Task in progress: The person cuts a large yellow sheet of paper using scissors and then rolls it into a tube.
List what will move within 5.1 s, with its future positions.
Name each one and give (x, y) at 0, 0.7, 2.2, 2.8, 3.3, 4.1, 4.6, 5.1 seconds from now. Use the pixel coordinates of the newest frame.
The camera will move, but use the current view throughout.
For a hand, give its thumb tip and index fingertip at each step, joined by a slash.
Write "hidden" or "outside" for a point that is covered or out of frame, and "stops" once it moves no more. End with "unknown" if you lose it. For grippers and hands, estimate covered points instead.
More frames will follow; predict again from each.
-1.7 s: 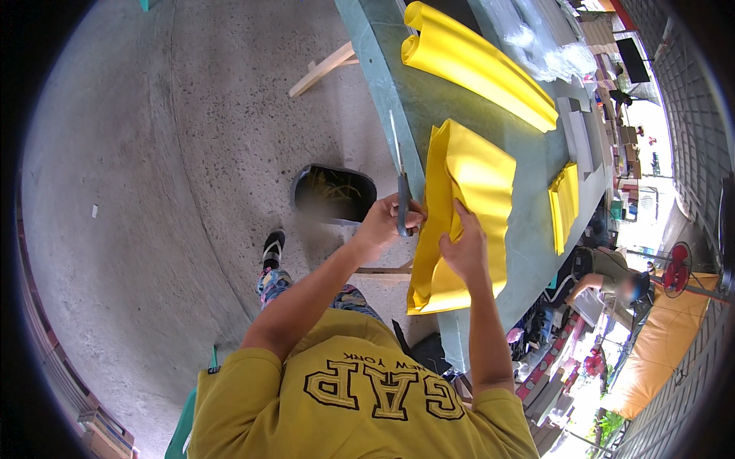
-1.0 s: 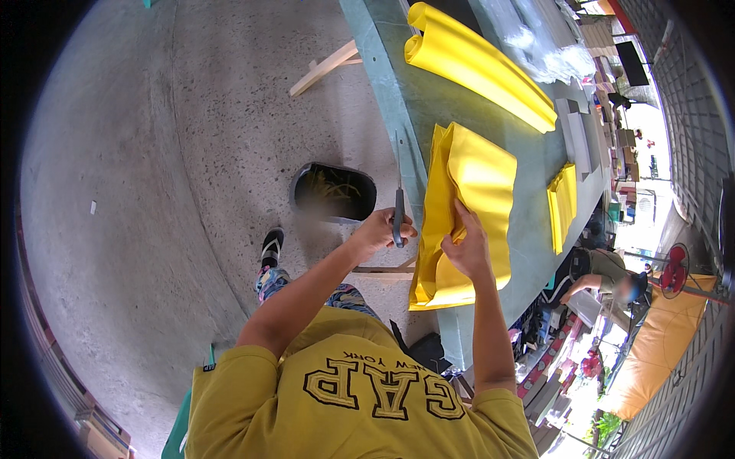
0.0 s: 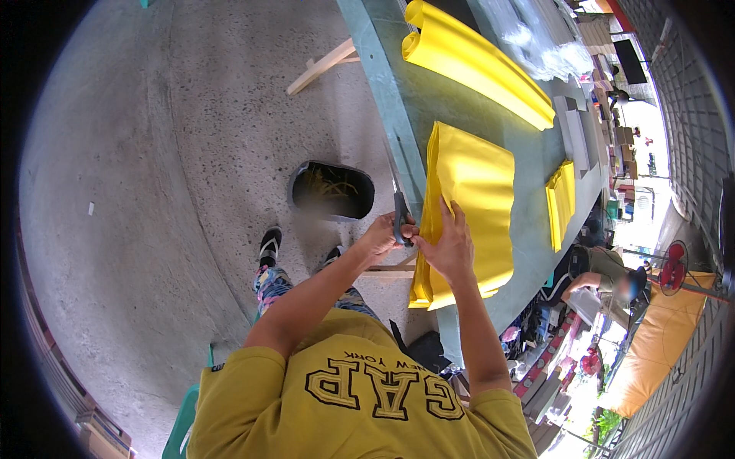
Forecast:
grey-handled scissors: (399, 200) (406, 201) (377, 199) (407, 215) (371, 203) (391, 259) (409, 262) (402, 258)
yellow paper sheet: (469, 212) (482, 209) (467, 222) (460, 217) (471, 224) (498, 224) stops
left hand: (415, 229)/(412, 224) (420, 226)/(414, 221) (395, 230)/(390, 231) (408, 247)/(404, 244) (376, 232)/(368, 232) (385, 299)/(385, 294) (391, 303)/(400, 301) (383, 301)/(398, 299)
right hand: (419, 239)/(442, 199) (475, 238)/(491, 197) (459, 243)/(471, 230) (424, 293)/(412, 289) (487, 304)/(492, 306) (438, 221)/(450, 193) (447, 214)/(451, 209) (438, 205)/(435, 191)

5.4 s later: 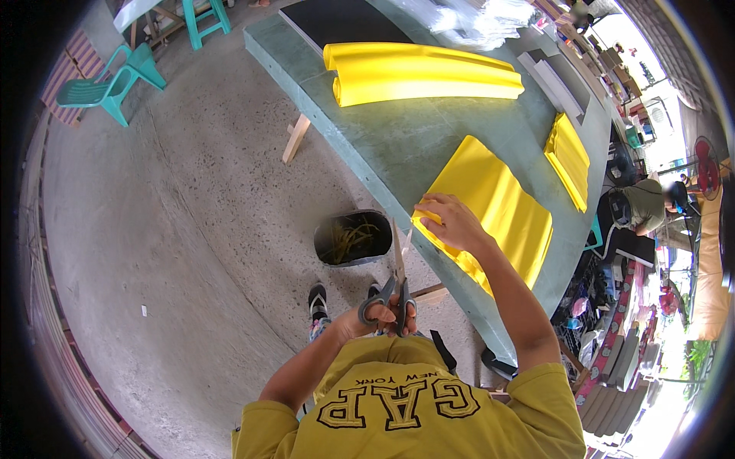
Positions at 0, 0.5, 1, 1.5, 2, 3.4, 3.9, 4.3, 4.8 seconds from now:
grey-handled scissors: (399, 281) (400, 280) (400, 279) (405, 274) (408, 266) (407, 282) (404, 295) (413, 292) (412, 291)
yellow paper sheet: (488, 216) (488, 216) (487, 216) (487, 215) (486, 216) hidden (489, 242) stops
left hand: (388, 319)/(408, 314) (390, 317)/(409, 314) (389, 318)/(409, 314) (398, 311)/(414, 308) (403, 301)/(420, 299) (395, 314)/(405, 311) (390, 329)/(396, 327) (406, 331)/(413, 325) (405, 324)/(412, 320)

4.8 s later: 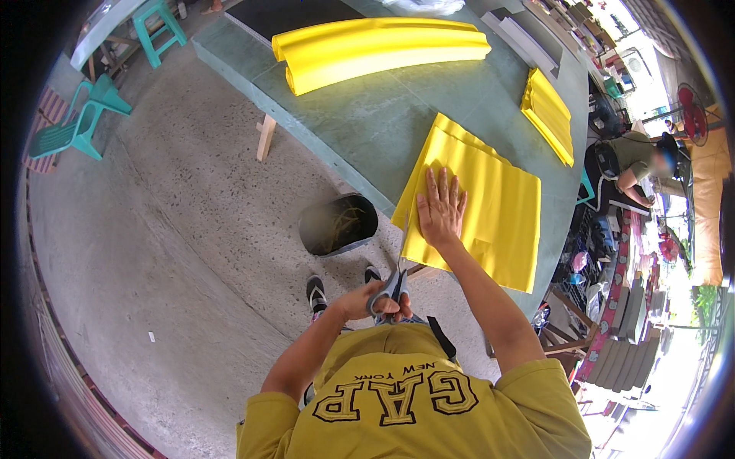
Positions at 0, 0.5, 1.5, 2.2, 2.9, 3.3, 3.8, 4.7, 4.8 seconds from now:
grey-handled scissors: (399, 273) (397, 262) (402, 281) (396, 264) (393, 252) (402, 254) (394, 249) (411, 247) (412, 245)
yellow paper sheet: (474, 212) (475, 211) (483, 221) (487, 222) (496, 223) (497, 225) (503, 232) (509, 251) (510, 253)
left hand: (396, 309)/(404, 303) (394, 298)/(400, 294) (403, 314)/(411, 307) (399, 298)/(403, 293) (394, 286)/(396, 278) (393, 298)/(395, 291) (392, 294)/(389, 269) (408, 292)/(402, 281) (410, 292)/(404, 281)
right hand: (419, 198)/(430, 173) (420, 198)/(428, 173) (428, 206)/(435, 181) (421, 208)/(425, 182) (418, 208)/(423, 181) (447, 167)/(464, 123) (436, 173)/(428, 151) (448, 184)/(446, 169) (450, 181)/(450, 165)

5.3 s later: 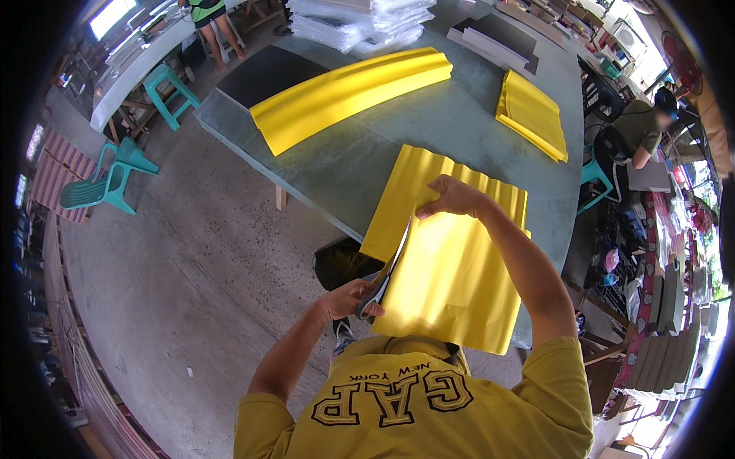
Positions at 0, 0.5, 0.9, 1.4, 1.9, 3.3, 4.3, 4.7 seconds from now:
grey-handled scissors: (389, 269) (395, 262) (399, 257) (394, 201) (340, 224) (327, 293) (361, 308) (362, 309)
yellow paper sheet: (454, 270) (457, 278) (454, 287) (471, 261) (539, 96) (523, 115) stops
rippled yellow paper sheet: (410, 184) (410, 184) (410, 184) (410, 184) (410, 184) (425, 207) (404, 215) (402, 216)
left hand: (384, 312)/(385, 304) (391, 301)/(394, 294) (385, 293)/(390, 287) (394, 238)/(399, 235) (350, 227)/(349, 229) (340, 327)/(349, 313) (348, 345)/(363, 333) (348, 341)/(367, 336)
right hand: (417, 215)/(415, 204) (418, 225)/(414, 214) (423, 233)/(418, 220) (478, 193)/(483, 188) (586, 80)/(587, 79) (378, 269)/(371, 231) (394, 265)/(380, 226) (389, 260)/(379, 220)

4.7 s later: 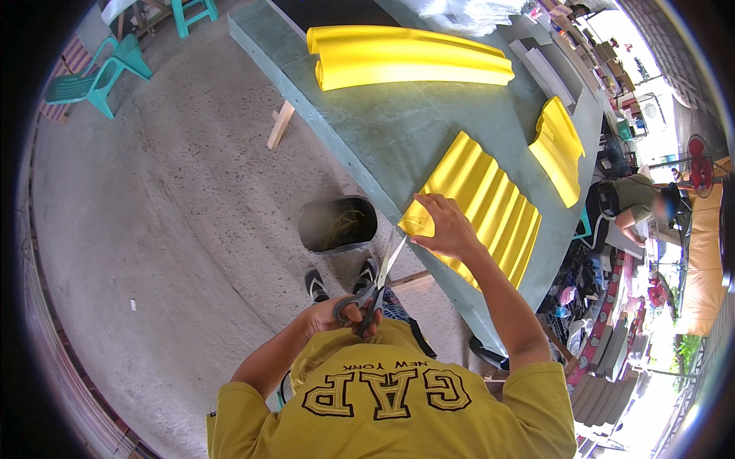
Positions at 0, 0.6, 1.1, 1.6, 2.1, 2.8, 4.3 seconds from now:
grey-handled scissors: (378, 287) (389, 252) (378, 255) (374, 261) (384, 248) (384, 266) (367, 182)
rippled yellow paper sheet: (478, 211) (477, 210) (474, 215) (474, 217) (475, 216) (475, 228) (471, 229)
left hand: (358, 320)/(375, 316) (374, 284)/(395, 282) (349, 283)/(389, 285) (350, 293)/(364, 291) (366, 276)/(382, 276) (377, 292)/(387, 291) (368, 213)/(375, 212)
right hand: (415, 241)/(417, 198) (425, 231)/(424, 206) (416, 205)/(437, 179) (407, 213)/(436, 179) (405, 218)/(433, 182) (427, 212)/(436, 189) (417, 195)/(428, 167)

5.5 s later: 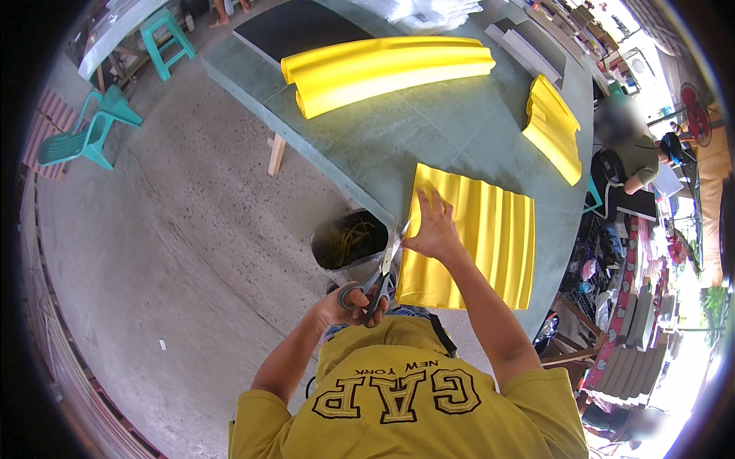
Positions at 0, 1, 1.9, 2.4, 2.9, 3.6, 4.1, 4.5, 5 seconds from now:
grey-handled scissors: (382, 273) (385, 247) (395, 236) (399, 226) (401, 212) (376, 125) (411, 120) stops
rippled yellow paper sheet: (469, 240) (463, 237) (464, 236) (465, 236) (462, 237) (453, 238) (464, 240) (517, 192) (564, 138)
left hand: (361, 304)/(381, 304) (359, 274)/(381, 282) (385, 264)/(398, 262) (394, 246)/(393, 246) (392, 231)/(391, 232) (367, 135)/(362, 127) (406, 172)/(396, 141) (471, 130)/(470, 128) (535, 118)/(528, 119)
right hand: (403, 245)/(421, 191) (427, 234)/(423, 178) (425, 236)/(421, 175) (424, 236)/(423, 175) (420, 232)/(421, 173) (491, 203)/(517, 186) (504, 249)/(513, 250) (549, 230)/(545, 228) (570, 171)/(564, 168)

